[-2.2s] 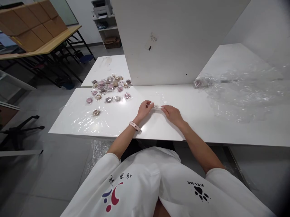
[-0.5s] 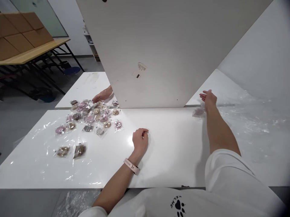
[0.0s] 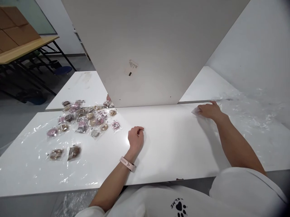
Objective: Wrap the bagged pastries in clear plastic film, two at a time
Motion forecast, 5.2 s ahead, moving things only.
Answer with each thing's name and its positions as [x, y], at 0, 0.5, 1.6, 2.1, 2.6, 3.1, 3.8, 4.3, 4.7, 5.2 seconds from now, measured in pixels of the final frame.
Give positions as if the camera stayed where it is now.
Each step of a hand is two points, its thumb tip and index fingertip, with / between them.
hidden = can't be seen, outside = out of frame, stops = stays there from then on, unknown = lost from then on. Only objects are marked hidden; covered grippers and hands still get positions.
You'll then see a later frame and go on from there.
film-wrapped pastry bundle: [197, 111] [183, 102] [183, 105] stops
clear plastic film sheet: hidden hidden [169, 151] [148, 151] [156, 153] [156, 153] [156, 153] [156, 153] [156, 153] [156, 156]
bagged golden-brown pastry: [104, 127] [104, 127] [104, 127] [104, 127] hidden hidden [87, 136] [148, 168] [146, 174] [141, 172]
bagged purple pastry: hidden hidden hidden hidden hidden hidden hidden [151, 170] [143, 175] [143, 175]
bagged pink pastry: [116, 125] [116, 125] [116, 125] [116, 125] [116, 125] [108, 139] [102, 153] stops
left hand: [139, 132]/[144, 130] [140, 132]/[144, 131] [142, 158]/[141, 145] [106, 160]/[108, 152] [116, 133]/[110, 124] [111, 139]/[109, 133] [94, 136]/[93, 132] [148, 173]/[151, 156] [123, 183]/[126, 180] [120, 167]/[116, 158]
right hand: [199, 111]/[203, 112] [184, 94]/[188, 90] [185, 134]/[189, 130] [175, 119]/[173, 119] [156, 151]/[153, 142] [156, 151]/[152, 141] [156, 150]/[152, 141] [163, 143]/[159, 136] [150, 183]/[146, 171] [149, 159]/[144, 148]

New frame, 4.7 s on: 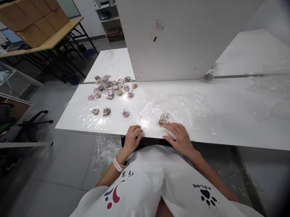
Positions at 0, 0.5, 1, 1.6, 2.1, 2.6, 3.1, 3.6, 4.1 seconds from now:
clear plastic film sheet: [172, 113] [172, 114] [172, 111] [167, 110] [162, 118] [167, 118] [175, 112] [174, 109] [171, 115]
bagged golden-brown pastry: [163, 122] [160, 118] [160, 118] [160, 118] [165, 119] [170, 120] [175, 121] stops
bagged purple pastry: [165, 116] [165, 116] [165, 116] [165, 116] [165, 116] [165, 116] [160, 121] [164, 117] [161, 120]
left hand: [142, 133]/[144, 132] [141, 120]/[138, 115] [150, 118]/[147, 120] [142, 126]/[140, 128] [137, 150]/[137, 148] [131, 153]/[131, 152] [161, 123]/[169, 110] [165, 129]/[171, 121] [158, 118]/[157, 116]
right hand: [165, 134]/[161, 126] [165, 119]/[160, 112] [162, 118]/[158, 112] [160, 113]/[157, 108] [157, 118]/[155, 109] [164, 120]/[159, 115] [174, 129]/[172, 125] [175, 126]/[172, 118] [177, 119]/[173, 119]

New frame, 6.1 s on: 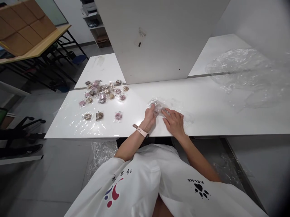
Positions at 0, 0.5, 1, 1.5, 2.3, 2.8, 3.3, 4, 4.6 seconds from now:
clear plastic film sheet: [162, 109] [172, 115] [179, 114] [186, 95] [197, 70] stops
bagged golden-brown pastry: [165, 112] [176, 117] [182, 114] hidden hidden hidden hidden hidden hidden
bagged purple pastry: [157, 107] [169, 116] [177, 115] hidden hidden hidden hidden hidden hidden
clear plastic film sheet: hidden hidden hidden hidden [255, 92] [210, 122] [198, 111] [173, 110] [150, 110]
left hand: [156, 102]/[157, 105] [166, 113]/[168, 114] [167, 121]/[164, 112] [149, 126]/[150, 119] [150, 126]/[151, 119] [159, 123]/[161, 118] [160, 125]/[157, 124] [137, 115]/[133, 115] [112, 118]/[114, 114]
right hand: [165, 118]/[162, 111] [185, 114]/[173, 111] [181, 112]/[179, 116] unknown

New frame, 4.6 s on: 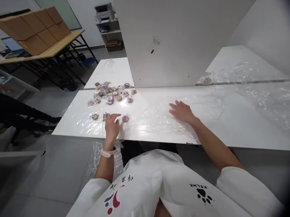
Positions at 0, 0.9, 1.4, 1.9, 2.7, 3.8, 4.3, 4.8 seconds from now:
bagged pink pastry: [126, 119] [119, 112] [115, 107] [96, 89] [153, 125] [161, 124] stops
bagged pink pastry: [130, 100] [131, 99] [118, 102] [93, 81] [156, 124] [169, 121] stops
clear plastic film sheet: [159, 115] [168, 111] [163, 112] [224, 54] [183, 116] [183, 116] [176, 123] [168, 109]
left hand: [119, 120]/[122, 115] [134, 102]/[129, 101] [122, 98]/[119, 100] [99, 85]/[97, 87] [158, 126]/[153, 125] [152, 141]/[157, 128] [154, 136]/[153, 138] [139, 130]/[138, 125]
right hand: [172, 108]/[171, 103] [209, 114]/[206, 112] [183, 90]/[186, 92] [198, 103]/[181, 92] [205, 143]/[213, 135] [230, 135]/[220, 133] [196, 142]/[190, 148] [172, 109]/[169, 105]

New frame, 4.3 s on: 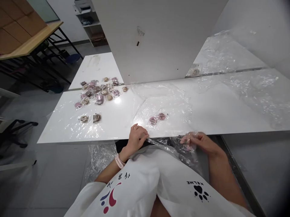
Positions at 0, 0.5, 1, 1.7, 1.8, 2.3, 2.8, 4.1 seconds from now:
bagged pink pastry: [153, 121] [153, 121] [150, 119] [149, 121] [148, 121] [149, 116] [149, 116] hidden
clear plastic film sheet: [164, 119] [157, 105] [158, 105] [158, 109] [157, 109] [157, 112] [159, 110] [149, 108]
left hand: [147, 133]/[147, 135] [132, 128]/[131, 124] [151, 127]/[152, 115] [141, 118]/[140, 116] [142, 121]/[143, 116] [144, 114]/[143, 115] [133, 128]/[133, 125] [155, 126]/[157, 122]
right hand: [187, 135]/[182, 141] [163, 104]/[160, 101] [167, 123]/[161, 114] [167, 113]/[168, 114] [167, 117]/[166, 114] [166, 113]/[166, 115] [151, 125]/[148, 118] [152, 123]/[147, 116]

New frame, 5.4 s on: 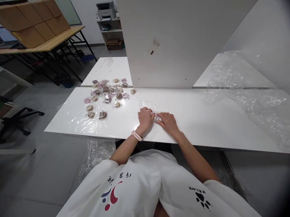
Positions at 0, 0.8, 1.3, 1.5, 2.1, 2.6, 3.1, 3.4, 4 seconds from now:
bagged pink pastry: hidden [153, 116] [153, 111] [191, 105] hidden hidden hidden hidden hidden
bagged pink pastry: [158, 118] [157, 115] [156, 113] [193, 98] hidden hidden hidden hidden hidden
clear plastic film sheet: [153, 113] [155, 116] [154, 111] [192, 102] [199, 84] stops
clear plastic film sheet: hidden hidden hidden hidden hidden [191, 110] [168, 111] [162, 116] [147, 105]
left hand: [154, 114]/[151, 112] [159, 117]/[157, 116] [150, 105]/[151, 106] [150, 106]/[152, 106] [150, 107]/[153, 107] [155, 110]/[156, 109] [146, 125]/[147, 127] [124, 108]/[124, 111] [108, 70]/[106, 75]
right hand: [157, 121]/[157, 116] [158, 113]/[158, 116] [161, 115]/[159, 111] [196, 97]/[192, 97] [199, 88]/[203, 84] [159, 135]/[156, 127] [189, 117]/[190, 117] [204, 107]/[204, 109] [186, 93]/[181, 92]

